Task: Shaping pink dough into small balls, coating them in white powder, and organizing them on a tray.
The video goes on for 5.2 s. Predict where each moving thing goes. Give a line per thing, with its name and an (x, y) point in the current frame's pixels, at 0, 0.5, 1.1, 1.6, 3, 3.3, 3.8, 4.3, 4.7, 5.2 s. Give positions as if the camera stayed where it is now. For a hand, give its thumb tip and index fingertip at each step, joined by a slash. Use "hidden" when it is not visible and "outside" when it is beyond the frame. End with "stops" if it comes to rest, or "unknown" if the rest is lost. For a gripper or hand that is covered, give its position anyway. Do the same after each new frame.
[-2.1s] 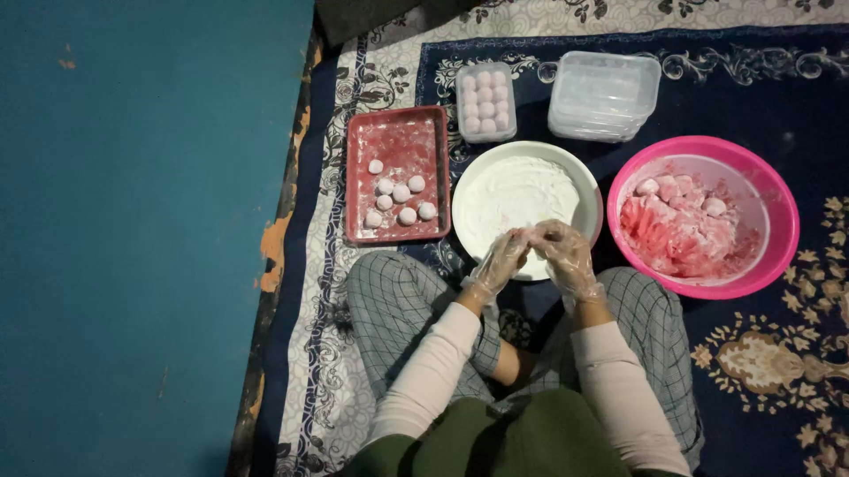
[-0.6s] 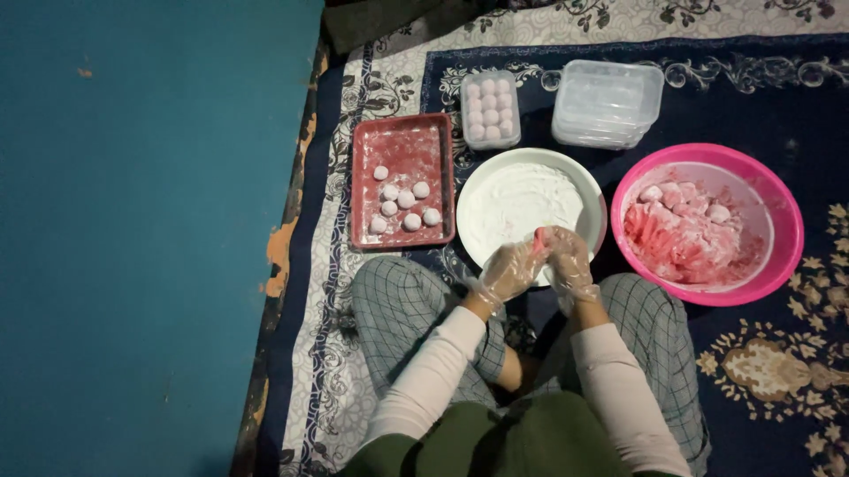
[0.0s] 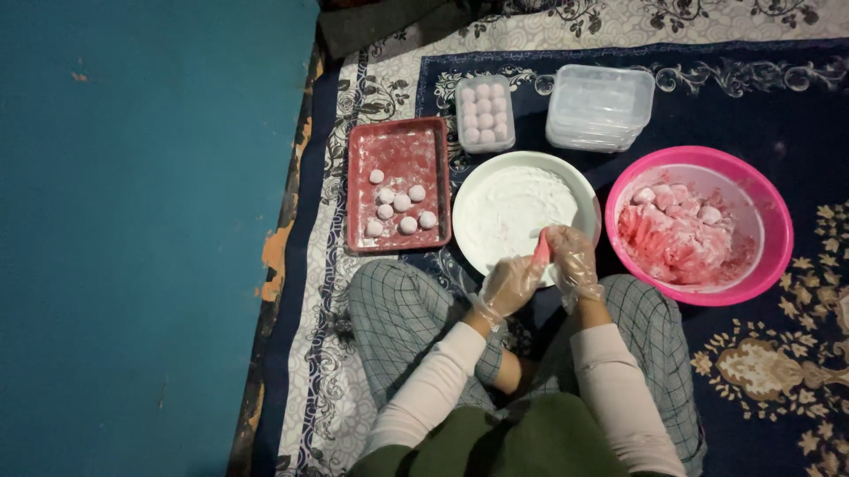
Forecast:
small piece of pink dough: (541, 249) (525, 233) (526, 232) (526, 240) (534, 242) (522, 239) (530, 233) (526, 236) (533, 242) (532, 245)
left hand: (553, 256)/(543, 271) (511, 225)/(523, 257) (512, 223)/(520, 241) (529, 237)/(525, 243) (521, 240)/(528, 261) (511, 224)/(522, 245) (513, 238)/(519, 243) (528, 237)/(523, 254) (534, 255)/(530, 257) (525, 244)/(532, 271)
right hand: (544, 226)/(543, 233) (517, 243)/(528, 226) (515, 234)/(522, 233) (526, 242)/(521, 231) (536, 232)/(545, 224) (523, 234)/(522, 238) (522, 230)/(528, 225) (528, 234)/(526, 249) (531, 225)/(530, 251) (546, 224)/(544, 233)

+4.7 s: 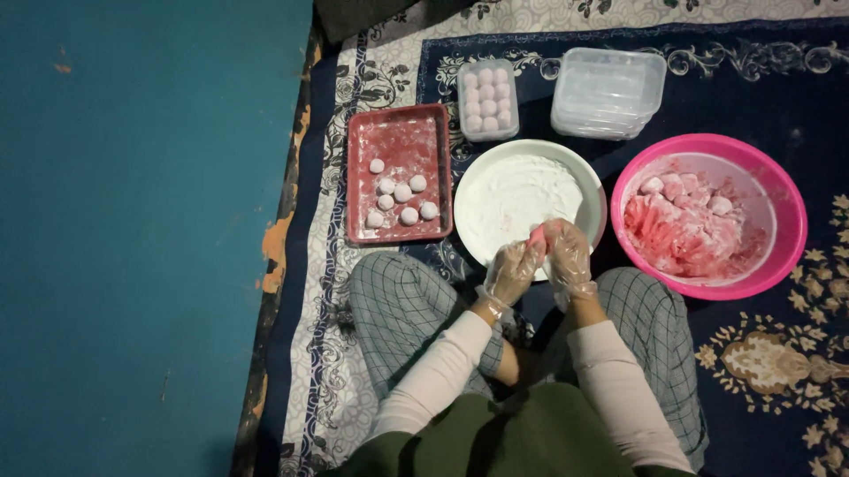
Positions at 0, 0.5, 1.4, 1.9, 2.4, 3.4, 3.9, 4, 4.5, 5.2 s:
small piece of pink dough: (537, 236) (536, 239) (527, 235) (524, 230) (532, 233) (539, 236) (517, 231) (525, 230) (528, 233) (542, 241)
left hand: (538, 250)/(534, 251) (529, 237)/(535, 265) (525, 239)/(522, 257) (526, 232)/(520, 249) (536, 245)/(533, 253) (526, 229)/(538, 274) (524, 221)/(535, 248) (533, 235)/(539, 242) (530, 229)/(531, 241) (535, 262)/(533, 250)
right hand: (535, 218)/(533, 246) (550, 217)/(549, 226) (550, 227)/(538, 215) (519, 260)/(526, 251) (531, 225)/(529, 245) (541, 221)/(546, 217) (543, 235)/(540, 238) (540, 227)/(533, 213) (533, 230)/(528, 235) (546, 229)/(542, 241)

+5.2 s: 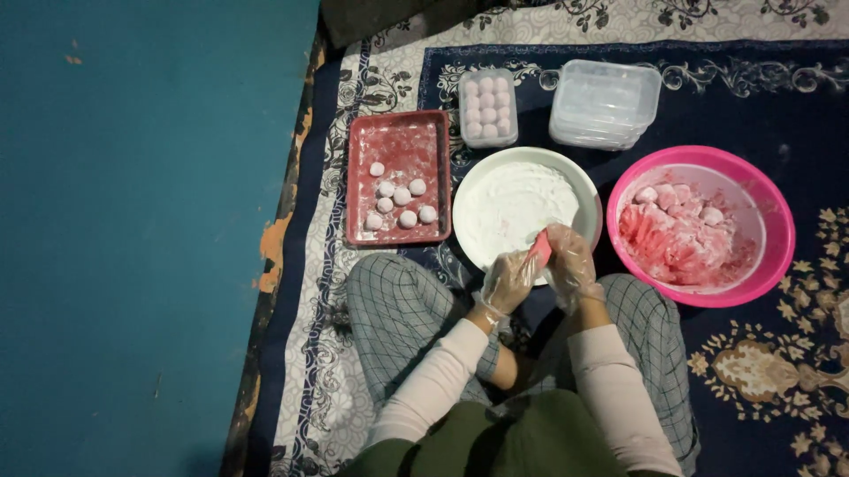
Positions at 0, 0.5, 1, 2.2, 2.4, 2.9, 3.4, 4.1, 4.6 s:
small piece of pink dough: (541, 246) (542, 245) (523, 232) (542, 249) (547, 249) (547, 246) (525, 238) stops
left hand: (534, 267)/(532, 255) (534, 262)/(532, 257) (515, 228)/(533, 245) (542, 253)/(533, 268) (544, 261)/(536, 274) (539, 257)/(541, 272) (512, 232)/(534, 275) (517, 230)/(526, 254) (527, 224)/(522, 245)
right hand: (546, 234)/(542, 247) (543, 240)/(544, 235) (545, 227)/(532, 226) (537, 238)/(533, 237) (556, 227)/(548, 236) (551, 233)/(552, 227) (531, 234)/(537, 225) (526, 228)/(522, 238) (533, 229)/(526, 244)

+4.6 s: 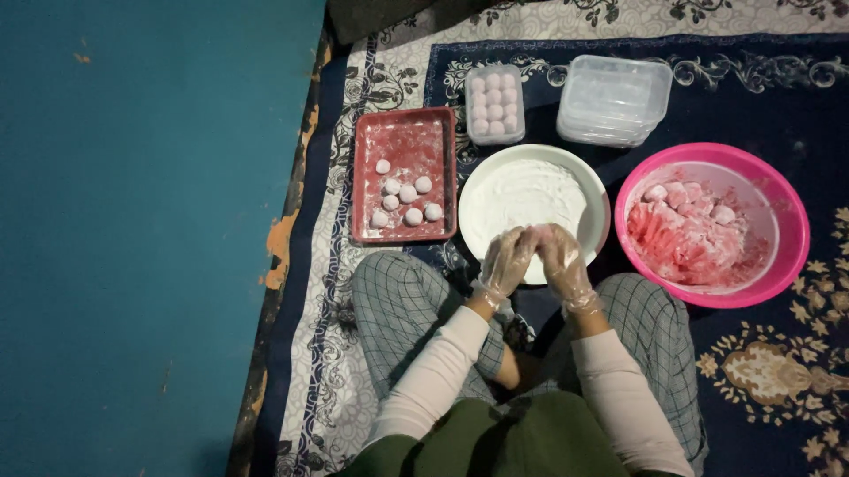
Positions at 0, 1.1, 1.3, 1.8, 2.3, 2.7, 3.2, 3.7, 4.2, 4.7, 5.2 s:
small piece of pink dough: (533, 232) (548, 245) (536, 242) (527, 239) (522, 236) (529, 238) (534, 249) (553, 249) (560, 249) (534, 241) (526, 248)
left hand: (534, 222)/(529, 244) (542, 264)/(533, 263) (524, 234)/(533, 266) (528, 231)/(535, 253) (530, 233)/(524, 234) (531, 247)/(531, 256) (526, 247)/(535, 243) (550, 270)/(541, 260) (550, 267)/(540, 277) (515, 237)/(529, 273) (523, 236)/(533, 265)
right hand: (540, 227)/(533, 242) (563, 221)/(557, 229) (534, 224)/(546, 220) (545, 243)/(532, 241) (556, 238)/(543, 252) (535, 223)/(522, 228) (549, 237)/(541, 244) (547, 233)/(541, 229) (565, 218)/(556, 222) (533, 237)/(544, 229) (534, 256)/(528, 241)

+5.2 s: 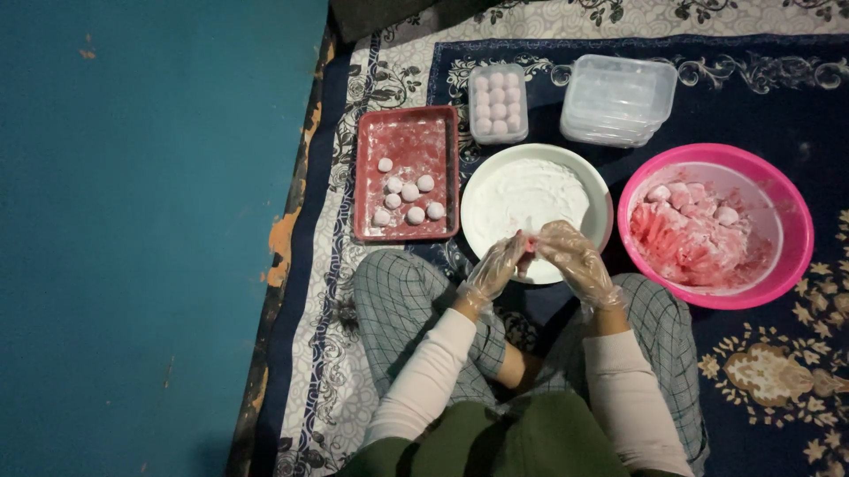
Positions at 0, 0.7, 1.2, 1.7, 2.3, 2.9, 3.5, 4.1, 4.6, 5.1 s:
small piece of pink dough: (529, 245) (541, 234) (542, 235) (556, 245) (535, 238) (520, 236) (528, 234) (552, 246) (561, 248) (550, 247)
left hand: (526, 233)/(536, 263) (544, 239)/(531, 238) (536, 237)/(534, 237) (547, 260)/(546, 246) (531, 242)/(528, 244) (524, 229)/(526, 250) (525, 246)/(525, 240) (546, 247)/(549, 253) (556, 256)/(552, 262) (542, 244)/(537, 275)
right hand: (537, 253)/(531, 239) (538, 238)/(541, 208) (547, 228)/(538, 239) (566, 232)/(561, 229) (540, 227)/(552, 219) (542, 250)/(534, 241) (527, 228)/(523, 234) (567, 232)/(565, 249) (568, 209)/(554, 231) (563, 221)/(560, 230)

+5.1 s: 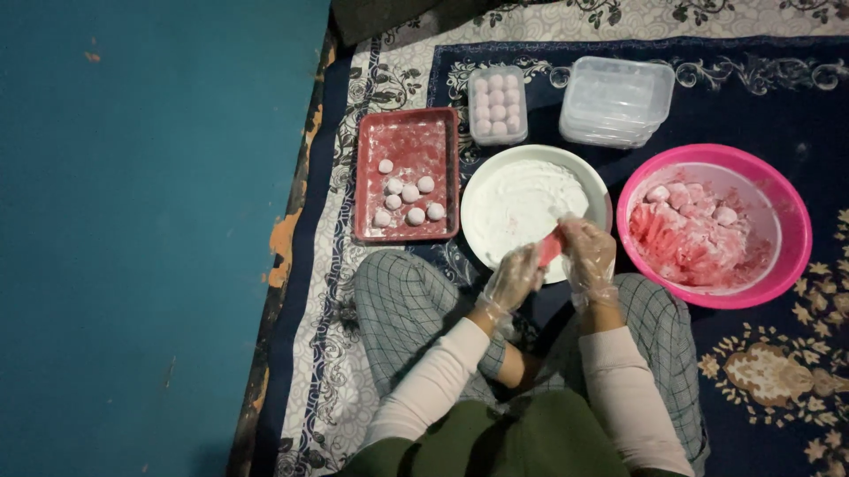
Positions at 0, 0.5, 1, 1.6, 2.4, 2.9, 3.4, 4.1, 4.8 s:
small piece of pink dough: (550, 246) (530, 236) (531, 231) (533, 232) (554, 248) (554, 246) (538, 237) (535, 235) (530, 237)
left hand: (542, 243)/(537, 275) (515, 226)/(538, 246) (526, 229)/(531, 250) (543, 227)/(533, 251) (545, 265)/(547, 242) (542, 242)/(543, 274) (520, 230)/(534, 251) (536, 231)/(541, 239) (529, 241)/(532, 234)
right hand: (563, 221)/(561, 230) (539, 228)/(534, 224) (535, 233)/(536, 222) (542, 234)/(531, 225) (543, 238)/(550, 231) (579, 215)/(563, 226) (537, 227)/(552, 216) (540, 223)/(538, 224) (539, 231)/(534, 242)

